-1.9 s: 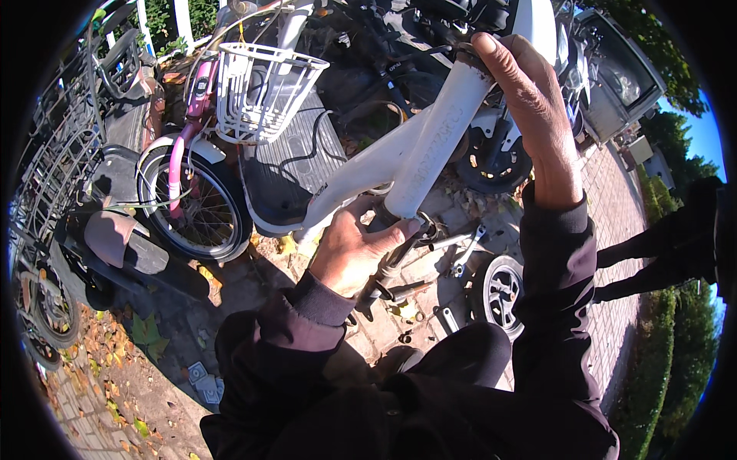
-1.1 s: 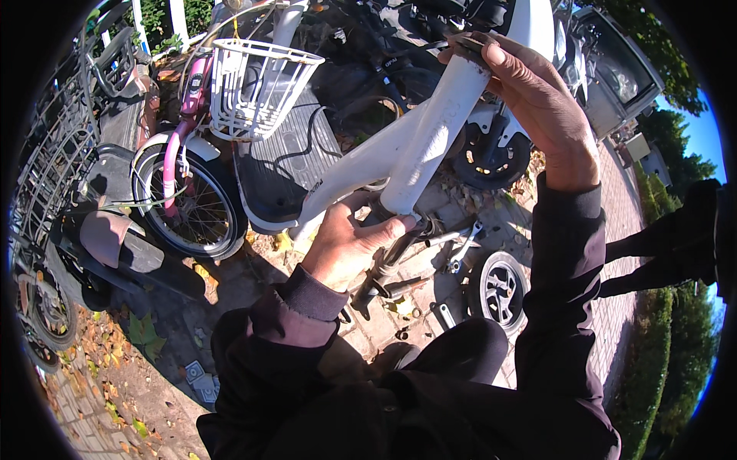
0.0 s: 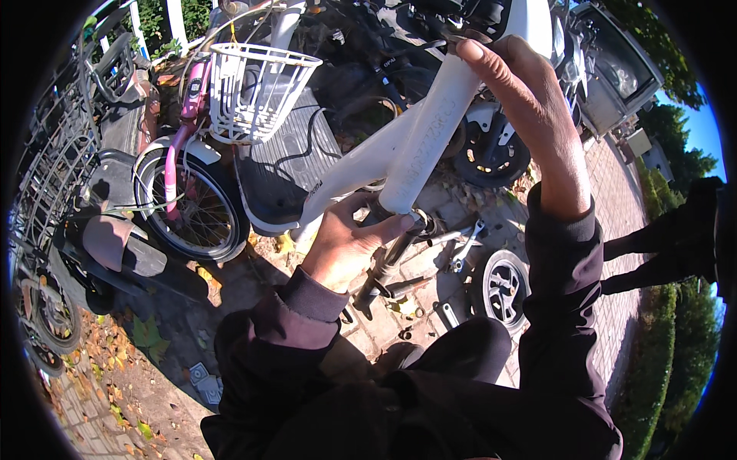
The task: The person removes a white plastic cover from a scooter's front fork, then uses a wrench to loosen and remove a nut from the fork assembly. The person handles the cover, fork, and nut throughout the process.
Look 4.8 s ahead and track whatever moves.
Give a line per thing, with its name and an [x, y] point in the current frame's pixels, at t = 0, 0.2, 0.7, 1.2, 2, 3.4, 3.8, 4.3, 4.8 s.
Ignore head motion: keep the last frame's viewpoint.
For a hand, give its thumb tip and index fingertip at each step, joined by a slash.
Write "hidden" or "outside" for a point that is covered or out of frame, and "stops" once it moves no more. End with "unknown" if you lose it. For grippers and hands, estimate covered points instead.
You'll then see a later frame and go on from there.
right hand: [479, 59]/[482, 61] [547, 17]/[491, 23] [549, 37]/[479, 36] [508, 53]/[459, 46] [507, 47]/[476, 47] [500, 51]/[477, 46] [477, 47]/[459, 47] [482, 52]/[463, 46] [460, 32]/[428, 42]

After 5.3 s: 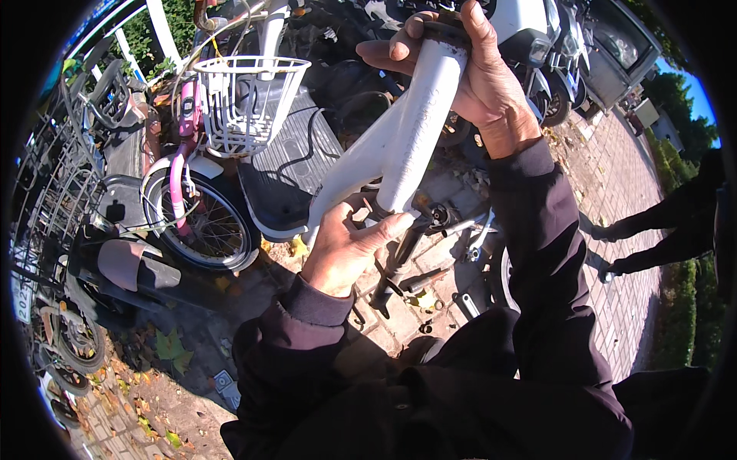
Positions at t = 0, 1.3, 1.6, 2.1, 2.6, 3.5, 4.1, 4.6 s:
right hand: outside/[410, 29] outside/[413, 24] outside/[406, 19] outside/[406, 14] outside/[385, 15] outside/[402, 17] outside/[394, 11] outside/[394, 24]

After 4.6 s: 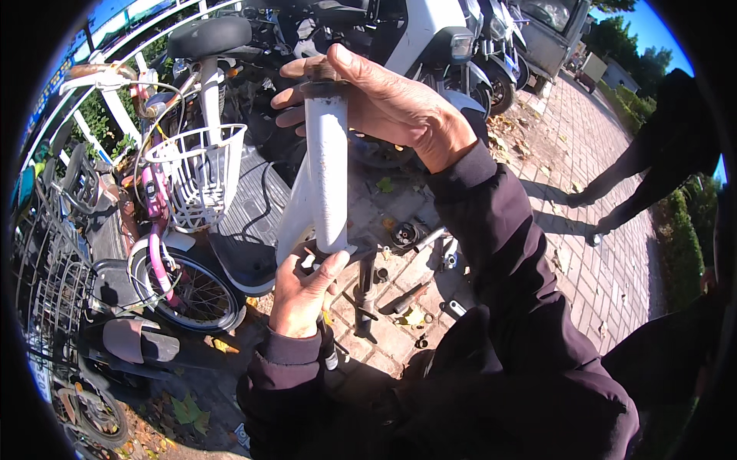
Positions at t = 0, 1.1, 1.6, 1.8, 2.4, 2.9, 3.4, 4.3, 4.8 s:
left hand: [340, 253]/[328, 246] [334, 252]/[323, 246] [342, 252]/[327, 236] [346, 253]/[328, 240] [341, 251]/[329, 232] [350, 250]/[337, 233] [344, 257]/[333, 239] [348, 253]/[337, 242] [343, 250]/[332, 236]
right hand: [328, 44]/[284, 88] [307, 64]/[285, 101] [373, 4]/[287, 73] [354, 30]/[271, 89] [340, 48]/[318, 79] [326, 48]/[323, 78] [324, 63]/[326, 79] [314, 64]/[308, 89] [304, 62]/[291, 79]

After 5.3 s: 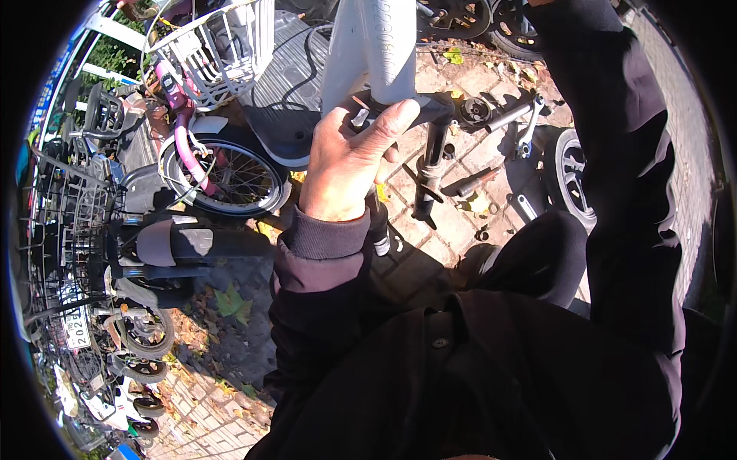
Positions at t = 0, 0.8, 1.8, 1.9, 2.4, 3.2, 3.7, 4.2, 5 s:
scooter front fork: [395, 118] [389, 115] [402, 124] [398, 127] [396, 133] [396, 130] [394, 134] [394, 130] [409, 122]
left hand: [409, 104]/[395, 102] [415, 108]/[401, 103] [375, 148]/[372, 110] [387, 149]/[371, 110] [375, 149]/[369, 112] [385, 141]/[358, 117] [376, 138]/[365, 127] [383, 145]/[358, 120] [354, 130]/[355, 123]

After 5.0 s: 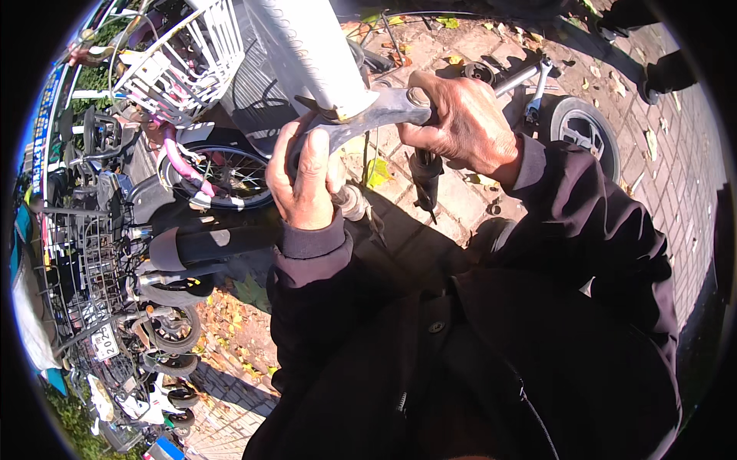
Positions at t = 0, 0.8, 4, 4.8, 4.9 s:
scooter front fork: [364, 117] [315, 126] [359, 137] stops
left hand: [315, 130]/[321, 118] [272, 136]/[263, 132] outside outside outside
right hand: [399, 130]/[414, 98] [514, 187]/[517, 178] unknown

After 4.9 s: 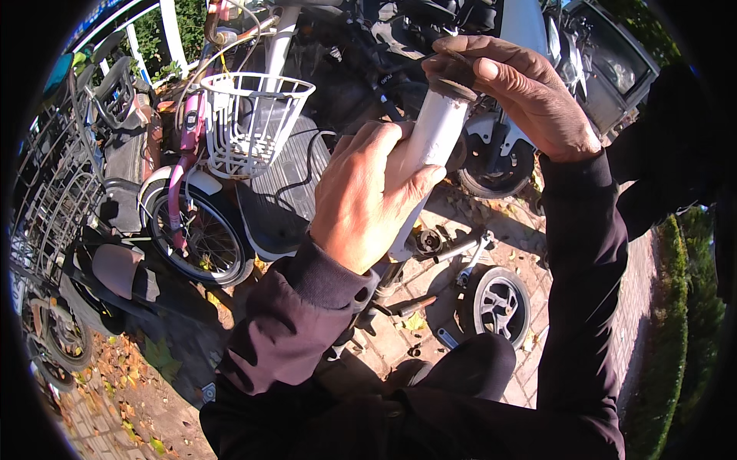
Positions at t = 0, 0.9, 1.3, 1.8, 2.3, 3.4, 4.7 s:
small metal washer ring: [456, 60] [458, 56] [459, 59] [454, 68] [454, 81] [476, 55] [437, 127]
left hand: [436, 173]/[405, 143] [437, 170]/[406, 142] [435, 172]/[405, 143] [433, 174]/[409, 140] [422, 201]/[394, 167] [471, 35]/[450, 61] [412, 122]/[385, 134]
right hand: [488, 69]/[441, 50] [487, 55]/[444, 50] [489, 51]/[442, 49] [483, 71]/[440, 51] [474, 108]/[437, 71] [509, 71]/[476, 61] [462, 98]/[440, 110]

